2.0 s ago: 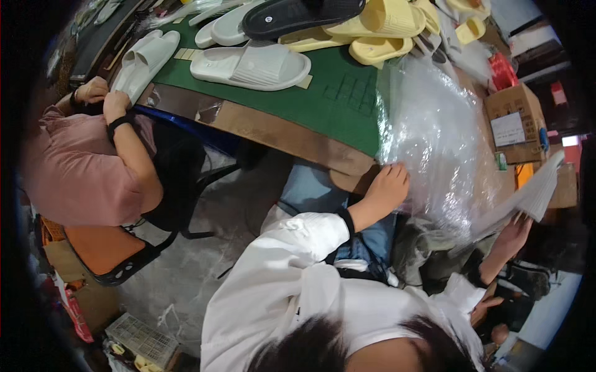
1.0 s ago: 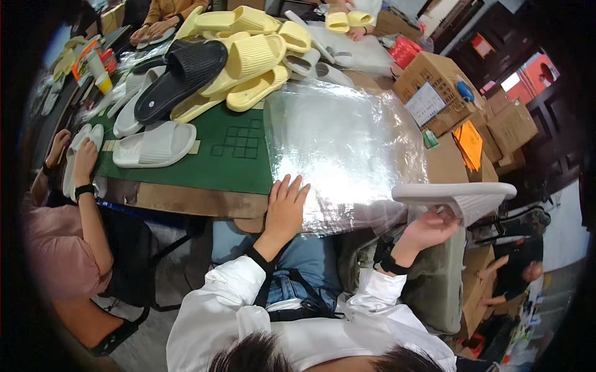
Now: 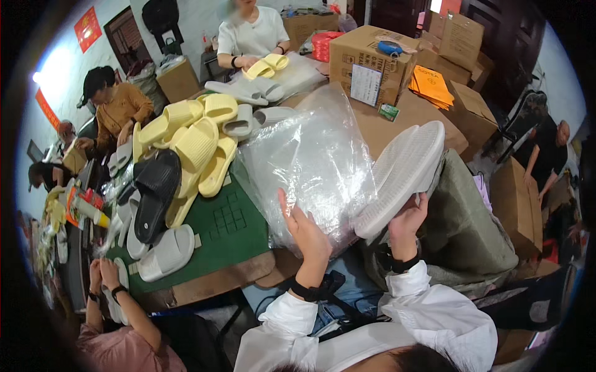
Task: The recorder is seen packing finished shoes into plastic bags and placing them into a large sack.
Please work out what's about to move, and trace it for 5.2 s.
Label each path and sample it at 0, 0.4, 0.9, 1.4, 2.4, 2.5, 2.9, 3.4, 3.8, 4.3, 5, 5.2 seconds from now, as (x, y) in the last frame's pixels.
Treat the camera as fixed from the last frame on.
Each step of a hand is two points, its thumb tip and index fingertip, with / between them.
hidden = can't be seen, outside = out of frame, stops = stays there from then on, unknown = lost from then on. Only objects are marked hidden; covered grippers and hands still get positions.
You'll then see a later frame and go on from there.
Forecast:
pair of light grey slippers: (402, 177) (413, 174) (341, 253) (343, 270) (353, 188) (351, 180) (327, 194) (324, 186) (321, 180) (316, 175) (330, 198) (402, 145)
clear plastic bag: (312, 167) (317, 169) (326, 173) (313, 175) (326, 180) (328, 179) (319, 182) (318, 182) (316, 180) (312, 178) (330, 198) (399, 154)
left hand: (297, 206)/(284, 189) (330, 220)/(325, 200) (313, 223)/(312, 203) (296, 214)/(291, 197) (351, 236)/(363, 213) (342, 235)/(355, 212) (311, 240)/(298, 218) (302, 236)/(296, 220) (318, 238)/(315, 232) (317, 237)/(315, 231) (348, 260)/(349, 253) (374, 280)/(384, 255)
right hand: (424, 191)/(411, 177) (428, 193)/(418, 177) (369, 261)/(354, 241) (378, 270)/(361, 260) (353, 215)/(358, 197) (346, 207)/(351, 187) (355, 224)/(357, 204) (355, 225)/(357, 205) (332, 238)/(345, 249) (320, 248)/(323, 233) (342, 225)/(320, 228) (386, 218)/(369, 199)

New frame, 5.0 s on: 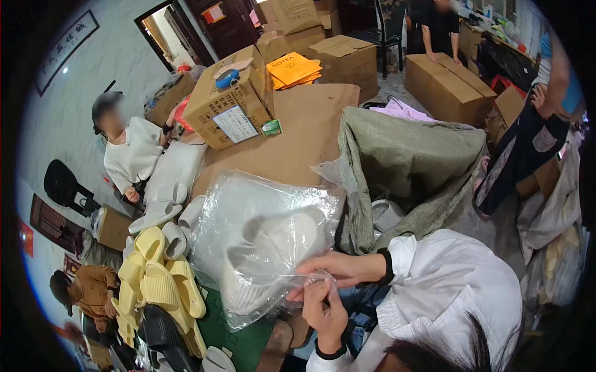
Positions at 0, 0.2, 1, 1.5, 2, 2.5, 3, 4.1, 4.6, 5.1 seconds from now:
pair of light grey slippers: (273, 256) (287, 165) (368, 178) (399, 199) (356, 220) (374, 200) hidden hidden hidden hidden
clear plastic bag: (273, 256) (292, 175) (364, 178) (397, 199) (354, 219) (374, 200) hidden hidden hidden hidden
pair of light grey slippers: hidden hidden hidden hidden hidden (119, 326) (119, 326) (119, 332) (225, 285) (260, 290)
left hand: (331, 287)/(326, 282) (368, 280)/(355, 259) (386, 260)/(383, 262) (383, 265)/(383, 262) (385, 264)/(384, 261) (385, 262)/(385, 261) (392, 263)/(391, 258) (155, 312)/(143, 324) (277, 256)/(258, 254) (319, 263)/(304, 264)
right hand: (300, 268)/(289, 281) (325, 236)/(301, 231) (409, 148)/(406, 134) (372, 223)/(371, 211) (363, 234)/(364, 229) (382, 218)/(370, 200) (394, 246)/(391, 246) (304, 295)/(292, 291) (303, 297)/(287, 290) (308, 299)/(290, 283)

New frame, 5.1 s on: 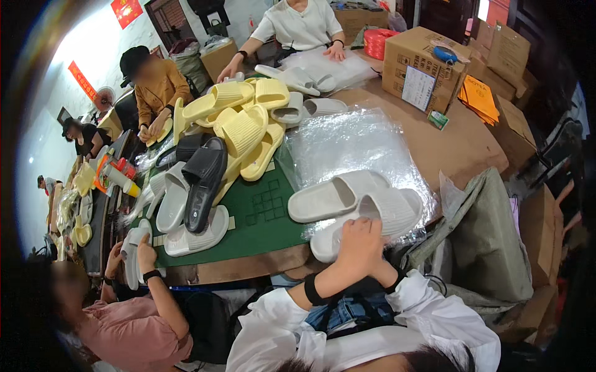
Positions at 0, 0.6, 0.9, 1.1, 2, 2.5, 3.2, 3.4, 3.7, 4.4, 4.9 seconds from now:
pair of light grey slippers: (356, 214) (346, 209) (348, 208) (358, 203) (383, 182) (371, 185) (369, 184) (372, 203) (416, 256) (448, 295) (449, 297)
left hand: (385, 240)/(378, 230) (348, 218)/(348, 205) (353, 217)/(366, 208) (366, 215)/(373, 198) (368, 221)/(354, 194) (340, 239)/(340, 228) (341, 245)/(343, 232) (348, 248)/(349, 233) (360, 243)/(360, 230) (318, 216)/(315, 212) (317, 213)/(312, 209)
right hand: (338, 254)/(341, 230) (336, 257)/(335, 242) (335, 255)/(337, 243) (335, 256)/(333, 242) (335, 261)/(336, 240) (355, 211)/(352, 197) (354, 199)/(354, 187) (365, 224)/(363, 207) (386, 264)/(375, 249) (395, 284)/(380, 269) (393, 287)/(378, 274)

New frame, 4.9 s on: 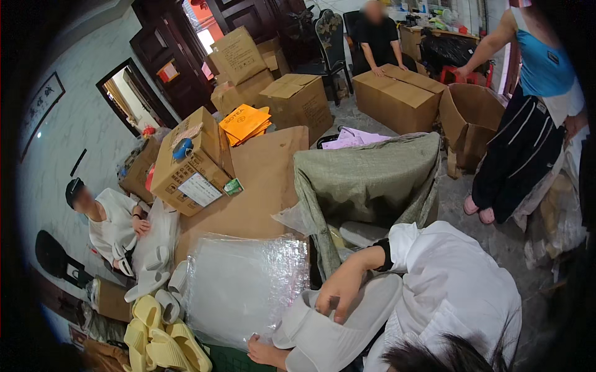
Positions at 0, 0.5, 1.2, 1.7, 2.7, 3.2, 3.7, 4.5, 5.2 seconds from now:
pair of light grey slippers: (335, 324) (321, 307) (298, 290) (271, 280) (272, 288) (264, 286) (264, 297) (254, 291) (255, 289)
left hand: (261, 338)/(256, 339) (267, 341)/(254, 335) (289, 327)/(275, 316) (312, 323)/(306, 309) (286, 329)/(261, 327) (288, 327)/(282, 322) (290, 326)/(273, 324) (294, 323)/(274, 323) (295, 326)/(273, 325)
right hand: (339, 324)/(323, 328) (321, 315)/(314, 306) (308, 308)/(306, 302) (285, 293)/(280, 286) (279, 299)/(274, 287) (270, 308)/(263, 286) (315, 331)/(279, 321) (307, 302)/(276, 294) (300, 297)/(279, 277)

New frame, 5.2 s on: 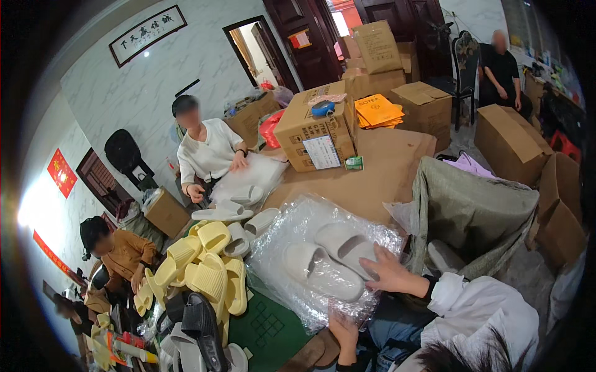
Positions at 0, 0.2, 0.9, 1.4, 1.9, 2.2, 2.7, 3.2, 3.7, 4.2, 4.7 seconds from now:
pair of light grey slippers: (333, 260) (322, 266) (313, 260) (309, 256) (317, 261) (336, 265) (353, 249) (397, 238) (401, 229) (482, 199) (462, 235)
clear plastic bag: (326, 260) (322, 263) (319, 260) (316, 258) (323, 260) (335, 260) (358, 252) (404, 238) (404, 228) (487, 192) (465, 232)
left hand: (349, 310)/(329, 300) (337, 313)/(314, 308) (344, 312)/(317, 306) (340, 310)/(320, 301) (332, 309)/(325, 306) (355, 318)/(340, 304) (380, 367)/(386, 359) (383, 364)/(387, 360) (382, 365)/(378, 363) outside/(390, 368) outside/(399, 368)
right hand: (369, 285)/(362, 259) (372, 292)/(355, 267) (361, 287)/(358, 279) (342, 314)/(333, 302) (342, 319)/(330, 287) (357, 299)/(335, 281) (402, 260)/(395, 240) (434, 248)/(434, 228) (440, 235)/(441, 216) (512, 182)/(509, 166) (486, 209)/(490, 200)

